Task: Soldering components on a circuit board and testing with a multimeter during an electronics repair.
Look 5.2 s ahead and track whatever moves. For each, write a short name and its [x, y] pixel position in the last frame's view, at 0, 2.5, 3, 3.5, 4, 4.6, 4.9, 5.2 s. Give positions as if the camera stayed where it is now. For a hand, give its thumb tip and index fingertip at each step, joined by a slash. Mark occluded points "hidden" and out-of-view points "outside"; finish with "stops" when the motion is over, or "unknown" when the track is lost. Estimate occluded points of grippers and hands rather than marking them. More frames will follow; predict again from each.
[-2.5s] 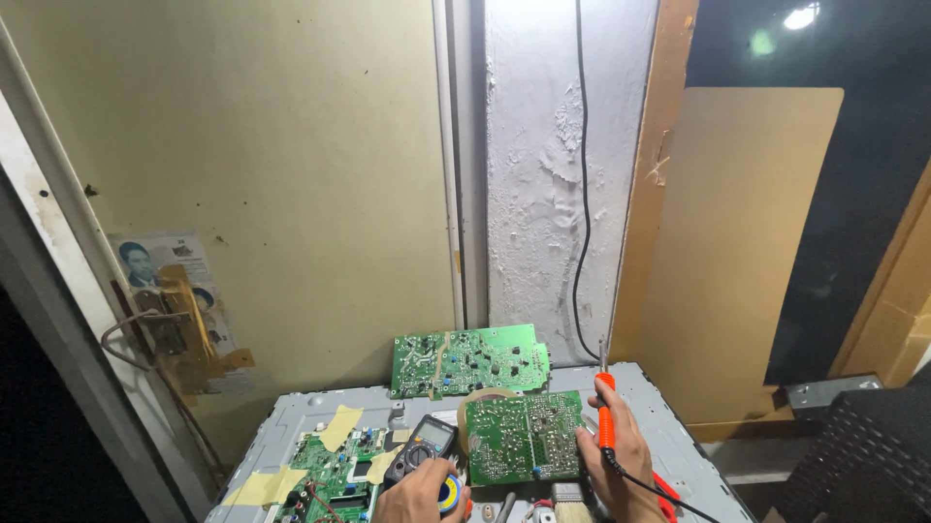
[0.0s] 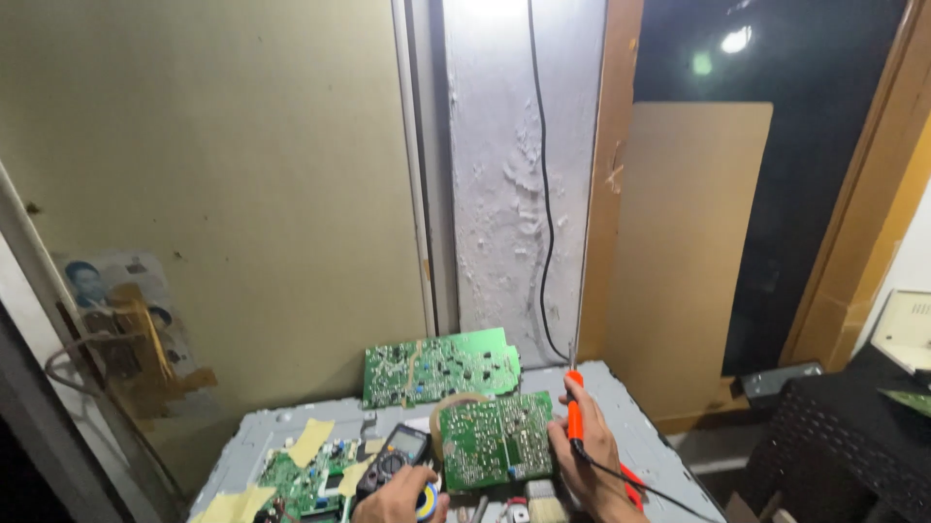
orange soldering iron: [575, 402] [570, 395] [601, 406] [615, 406] stops
right hand: [556, 425]/[567, 378] [549, 415]/[560, 378] [590, 400]/[584, 386] [610, 393]/[607, 392] stops

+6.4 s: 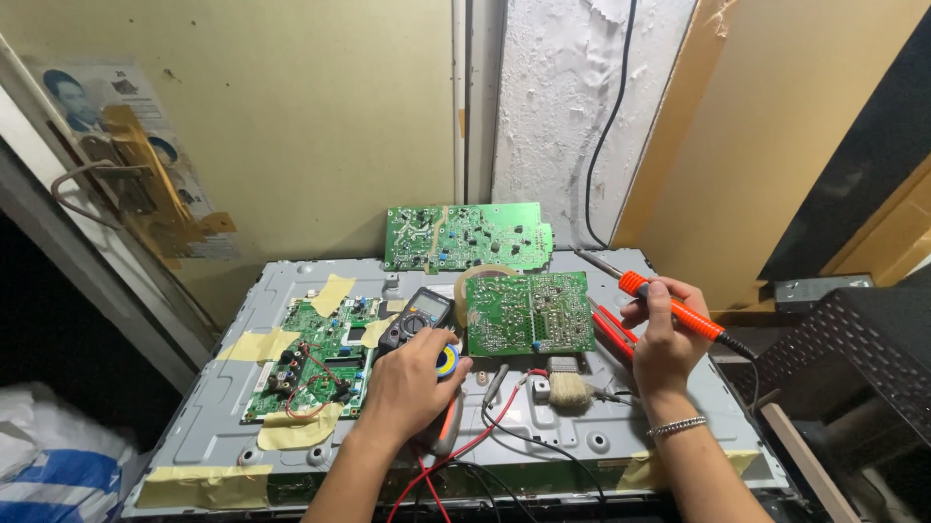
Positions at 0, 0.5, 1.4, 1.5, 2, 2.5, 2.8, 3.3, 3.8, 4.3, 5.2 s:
orange soldering iron: [659, 298] [658, 298] [658, 298] [658, 298] [655, 297] [661, 284] [674, 284] [686, 285] [684, 289] [679, 286] [682, 293]
small green circuit board: [529, 314] [529, 314] [529, 314] [529, 314] [529, 314] [535, 312] [539, 299] [491, 286] [499, 298] [505, 297] [523, 323]
blue and yellow solder spool: [445, 362] [448, 361] [449, 361] [449, 361] [447, 365] [442, 367] [439, 367] [439, 367] [439, 367] [439, 367] [444, 389]
left hand: [469, 363]/[452, 345] [468, 365]/[454, 345] [469, 363]/[452, 346] [469, 364]/[451, 347] [486, 379]/[456, 342] [520, 289]/[519, 263] [527, 276]/[523, 270] [483, 286]/[460, 274] [483, 312]/[456, 309] [482, 322]/[474, 315] [493, 342]/[459, 324]
right hand: [660, 285]/[652, 286] [658, 282]/[652, 279] [659, 285]/[652, 288] [659, 285]/[652, 288] [657, 284]/[653, 278] [658, 283]/[665, 265] [670, 287]/[679, 265] [692, 289]/[690, 267] [697, 289]/[688, 269] [698, 287]/[685, 271] [689, 276]/[675, 278]

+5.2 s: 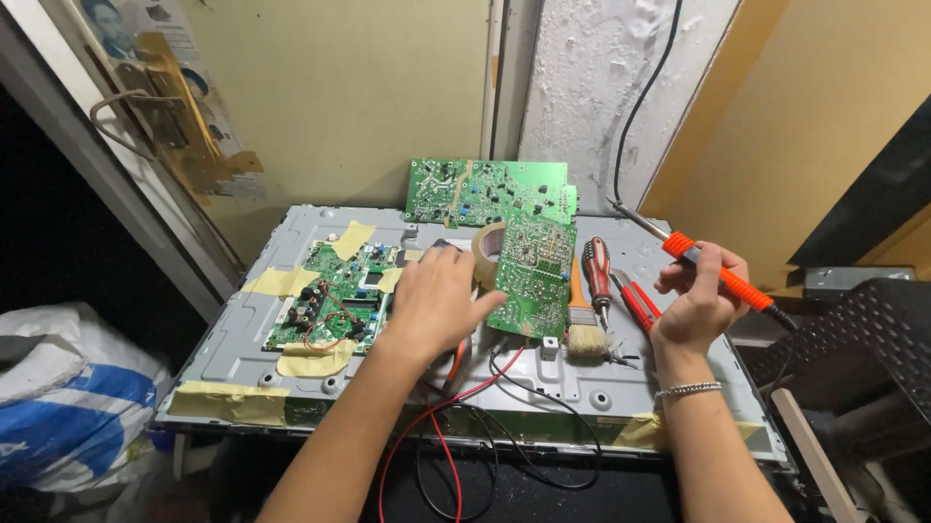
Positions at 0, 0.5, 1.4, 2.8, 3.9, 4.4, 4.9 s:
orange soldering iron: [704, 261] [707, 266] [707, 266] [656, 285] [674, 317] [669, 288] [609, 287]
blue and yellow solder spool: [452, 337] [454, 349] [450, 260] hidden hidden hidden hidden
left hand: [504, 294]/[472, 275] [466, 314]/[448, 303] [443, 242]/[433, 253] [497, 317]/[501, 314] [497, 322]/[486, 321] stops
right hand: [714, 244]/[699, 246] [717, 247]/[701, 251] [725, 253]/[706, 253] [660, 264]/[641, 277] [678, 293]/[659, 305] [667, 285]/[663, 264] [571, 317]/[601, 256]

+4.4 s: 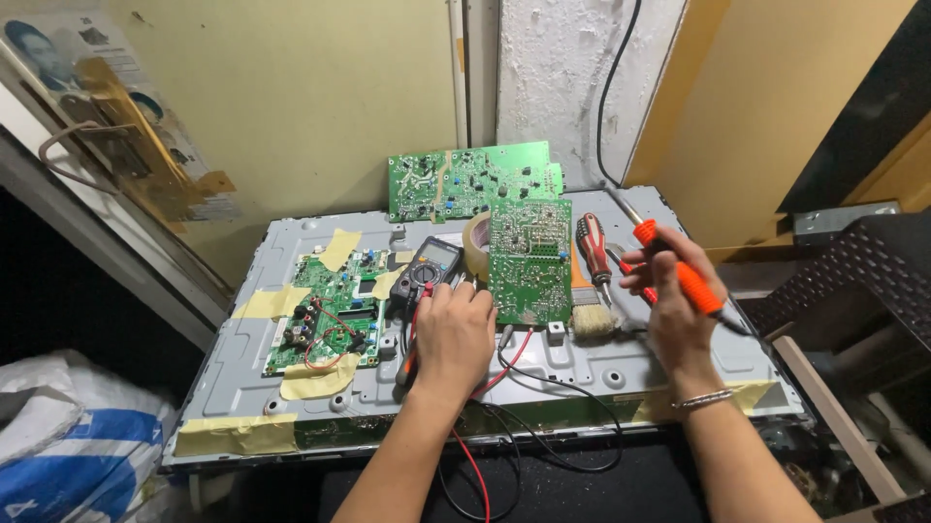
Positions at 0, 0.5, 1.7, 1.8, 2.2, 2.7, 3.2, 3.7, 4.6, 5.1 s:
orange soldering iron: [666, 254] [605, 261] [699, 262] [702, 266] [698, 277] [679, 292] [672, 296] stops
left hand: [495, 315]/[485, 314] [496, 314]/[485, 313] [542, 300]/[546, 290] [537, 307]/[533, 307] [534, 310]/[524, 313] [528, 314]/[518, 322] stops
right hand: [665, 251]/[657, 230] [571, 296]/[593, 230] [714, 254]/[699, 244] [726, 253]/[701, 251] [716, 252]/[700, 278] [692, 270]/[677, 294] [684, 273]/[674, 297] stops

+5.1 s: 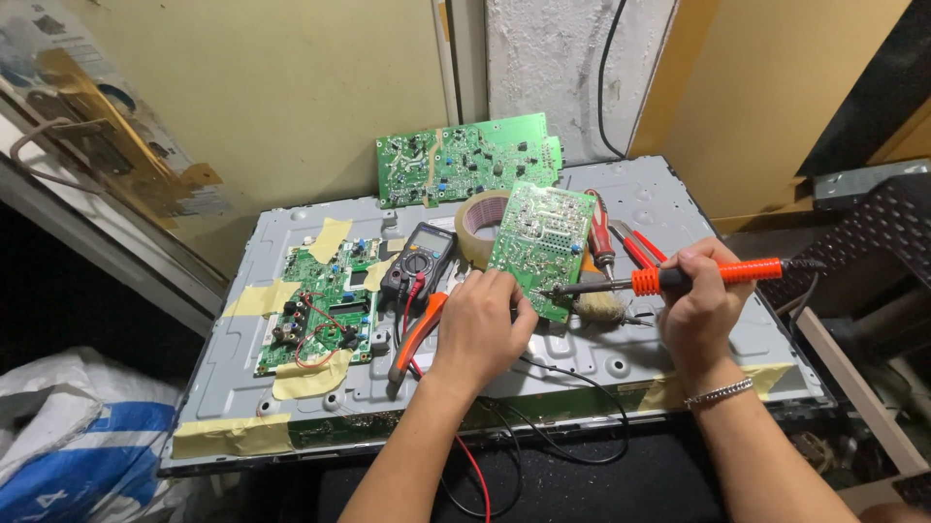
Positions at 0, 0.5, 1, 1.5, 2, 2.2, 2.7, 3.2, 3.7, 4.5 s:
orange soldering iron: [678, 278] [677, 277] [676, 280] [676, 281] [683, 277] [679, 279] [678, 280] [710, 269] [702, 306] [707, 321]
left hand: [523, 305]/[514, 308] [523, 310]/[513, 313] [523, 309]/[512, 311] [525, 307]/[517, 308] [526, 308]/[516, 289] [527, 308]/[517, 289] [530, 308]/[522, 287] [529, 308]/[521, 288] [529, 308]/[525, 295] [538, 299]/[530, 300]
right hand: [684, 253]/[675, 274] [686, 251]/[675, 271] [682, 253]/[672, 272] [685, 253]/[674, 274] [696, 250]/[681, 270] [691, 252]/[678, 269] [688, 251]/[675, 271] [733, 243]/[712, 261] [707, 303]/[689, 297] [712, 307]/[688, 307]

